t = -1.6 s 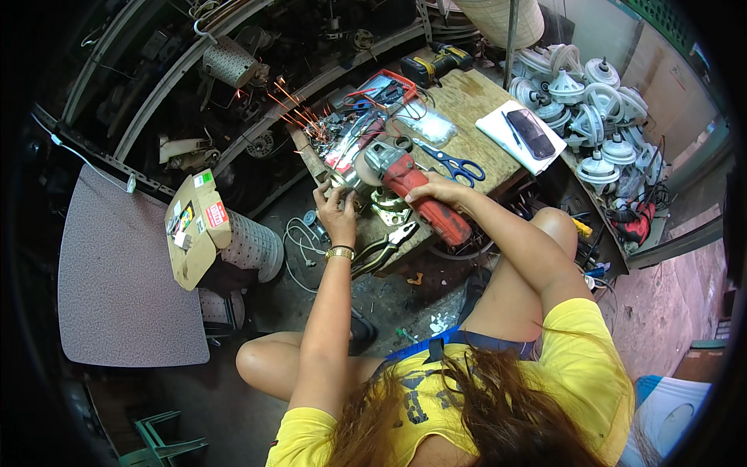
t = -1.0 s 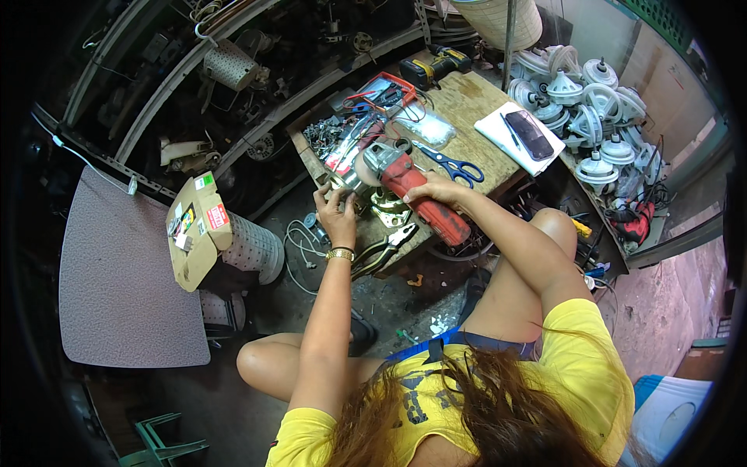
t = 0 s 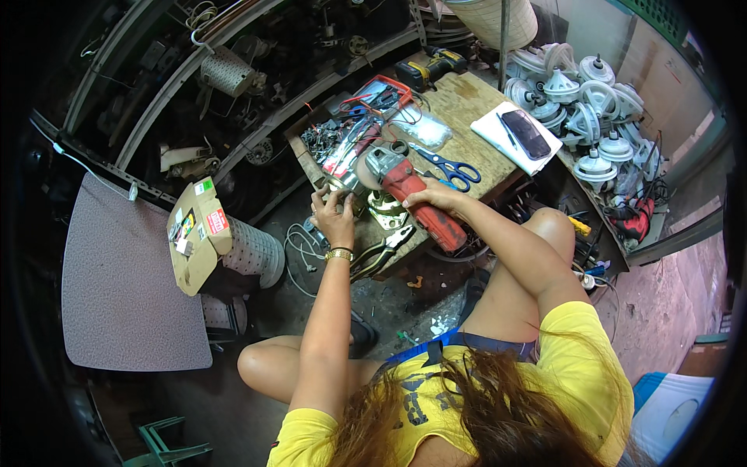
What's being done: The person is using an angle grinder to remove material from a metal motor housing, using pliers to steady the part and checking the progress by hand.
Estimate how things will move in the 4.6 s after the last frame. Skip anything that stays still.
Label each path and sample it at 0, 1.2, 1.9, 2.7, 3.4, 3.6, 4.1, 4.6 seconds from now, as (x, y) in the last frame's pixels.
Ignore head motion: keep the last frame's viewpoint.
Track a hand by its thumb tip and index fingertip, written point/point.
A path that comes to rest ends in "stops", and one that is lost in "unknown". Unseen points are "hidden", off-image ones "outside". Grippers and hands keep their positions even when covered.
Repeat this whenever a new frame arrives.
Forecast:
red angle grinder: (410, 193) (408, 168) (421, 152) (446, 106) (451, 119) stops
blue-handled scissors: (447, 167) (447, 167) (447, 167) (447, 167) (447, 167) (440, 162) (425, 193) (412, 218)
left hand: (350, 197)/(344, 194) (421, 230)/(392, 197) (454, 205)/(434, 185) (322, 208)/(315, 190) (336, 191)/(334, 175) (338, 191)/(335, 174) (339, 198)/(333, 176) (339, 199)/(333, 176)
right hand: (405, 203)/(403, 192) (402, 173)/(401, 160) (426, 146)/(420, 138) (453, 141)/(462, 107) (442, 174)/(447, 159) (444, 171)/(449, 157) (413, 188)/(412, 183) (401, 200)/(395, 195)

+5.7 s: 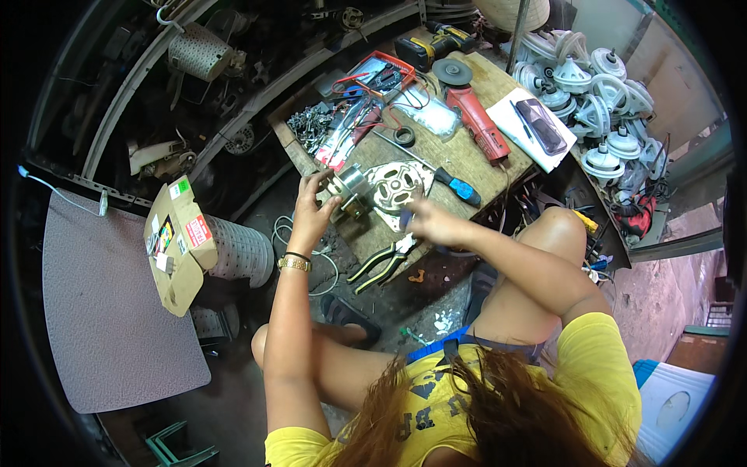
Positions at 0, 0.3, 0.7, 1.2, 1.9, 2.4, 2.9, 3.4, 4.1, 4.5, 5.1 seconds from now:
metal motor housing with rotor and shaft: (349, 190) (350, 187) (353, 184) (350, 186) (346, 181) (345, 179) (331, 163) (354, 195) (358, 196) stops
blue-handled scissors: (407, 215) (395, 233) (434, 205) (395, 229) (449, 155) (461, 158) (473, 169) stops
left hand: (341, 200)/(332, 173) (342, 199)/(334, 171) (341, 201)/(332, 171) (343, 198)/(332, 169) (350, 190)/(327, 158) (333, 180)/(341, 202) (317, 181)/(331, 181) (340, 216)/(333, 216) (343, 213)/(334, 212) (347, 214)/(339, 207) (370, 215)/(337, 185)
right hand: (406, 224)/(398, 201) (398, 229)/(391, 208) (411, 199)/(408, 184) (397, 229)/(387, 205) (449, 170)/(455, 145) (465, 165)/(467, 148) (398, 177)/(393, 180) (372, 191)/(353, 195) (384, 238)/(385, 212) (420, 199)/(424, 182) (415, 201)/(424, 181)

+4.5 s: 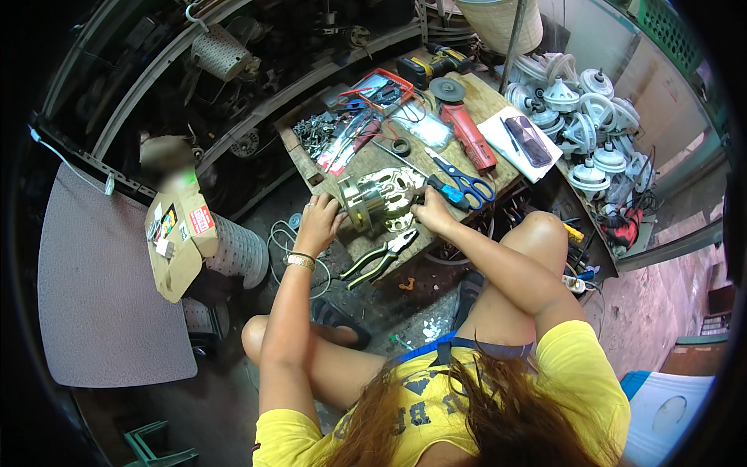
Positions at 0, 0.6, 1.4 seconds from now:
left hand: (344, 215)/(337, 208) (365, 216)/(335, 189) (374, 218)/(326, 171)
right hand: (412, 206)/(417, 192) (408, 207)/(417, 189) (378, 220)/(378, 211)

